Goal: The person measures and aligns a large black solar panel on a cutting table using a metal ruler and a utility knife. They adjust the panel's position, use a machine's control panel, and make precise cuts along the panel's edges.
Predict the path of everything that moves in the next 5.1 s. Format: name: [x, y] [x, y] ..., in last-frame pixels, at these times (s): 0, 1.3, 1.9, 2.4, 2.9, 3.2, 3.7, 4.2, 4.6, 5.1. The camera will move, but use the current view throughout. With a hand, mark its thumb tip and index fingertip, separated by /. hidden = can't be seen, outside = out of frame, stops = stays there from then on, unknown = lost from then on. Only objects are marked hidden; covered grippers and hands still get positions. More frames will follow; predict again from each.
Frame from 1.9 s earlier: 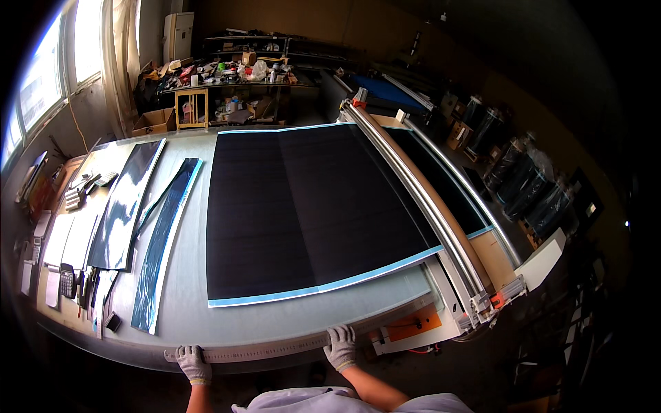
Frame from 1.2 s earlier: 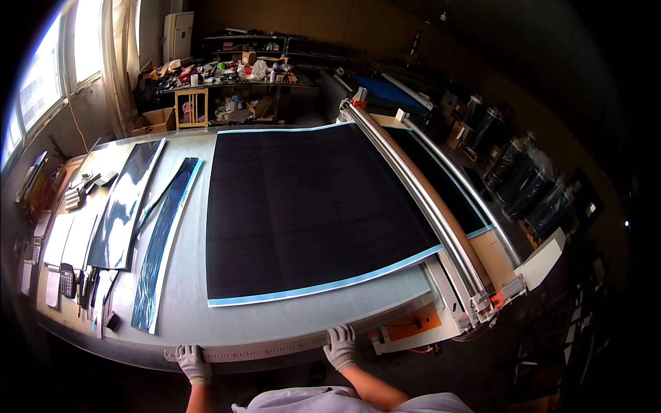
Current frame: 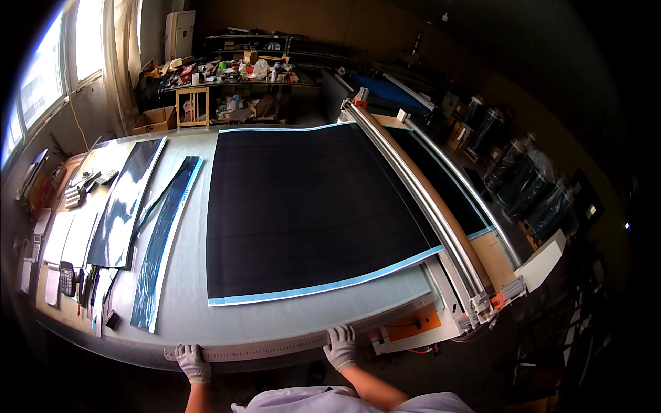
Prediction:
left hand: [200, 354]/[198, 350] [197, 352]/[195, 350] [210, 347]/[208, 343] [268, 345]/[261, 326] [360, 332]/[348, 316] [351, 337]/[337, 314] [356, 336]/[338, 317] [362, 335]/[347, 318] [359, 332]/[350, 320] [204, 312]/[205, 307]
right hand: [325, 345]/[329, 329] [322, 343]/[329, 326] [324, 339]/[332, 324] [405, 366]/[410, 361] [529, 313]/[528, 311] [552, 271]/[552, 265] [555, 264]/[554, 260] [540, 287]/[539, 284] [444, 369]/[447, 369] [295, 318]/[296, 309]

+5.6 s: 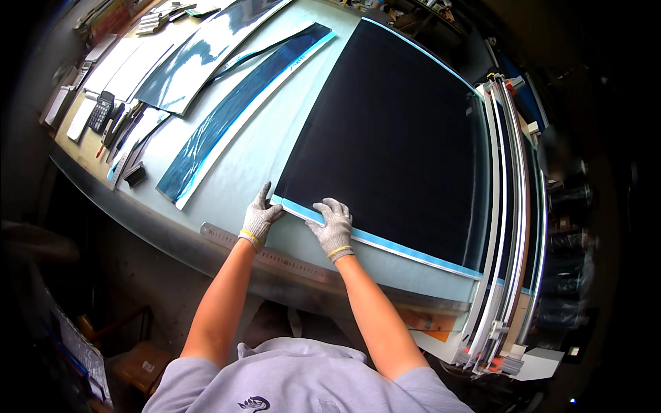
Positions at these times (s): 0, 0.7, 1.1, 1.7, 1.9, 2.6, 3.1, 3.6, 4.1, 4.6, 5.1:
left hand: [280, 205]/[273, 187] [279, 205]/[275, 188] [282, 204]/[276, 188] [281, 208]/[276, 188] [282, 209]/[277, 189] [284, 210]/[278, 190] [279, 196]/[275, 195] [243, 193]/[241, 194] [236, 190]/[235, 192] [229, 188]/[231, 189] [231, 190]/[232, 187]
right hand: [308, 223]/[316, 206] [305, 224]/[313, 208] [301, 220]/[310, 206] [296, 213]/[299, 209] [293, 210]/[294, 209] [287, 210]/[290, 209] [293, 222]/[296, 217] [423, 271]/[417, 272] [425, 266]/[420, 268] [452, 271]/[450, 275] [460, 271]/[458, 277]

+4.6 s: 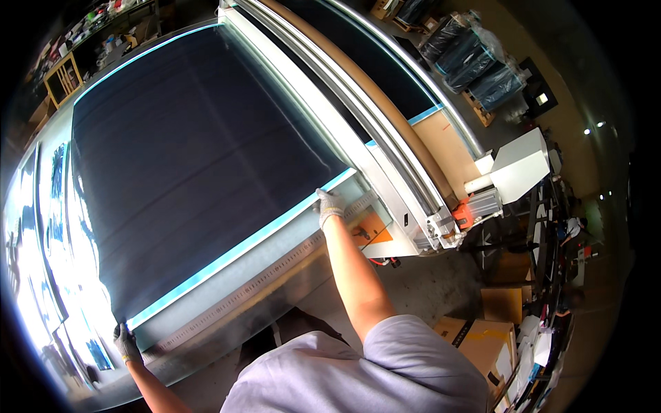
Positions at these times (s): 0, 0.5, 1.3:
right hand: [316, 187]/[320, 191] [328, 176]/[332, 182] [324, 173]/[333, 175]

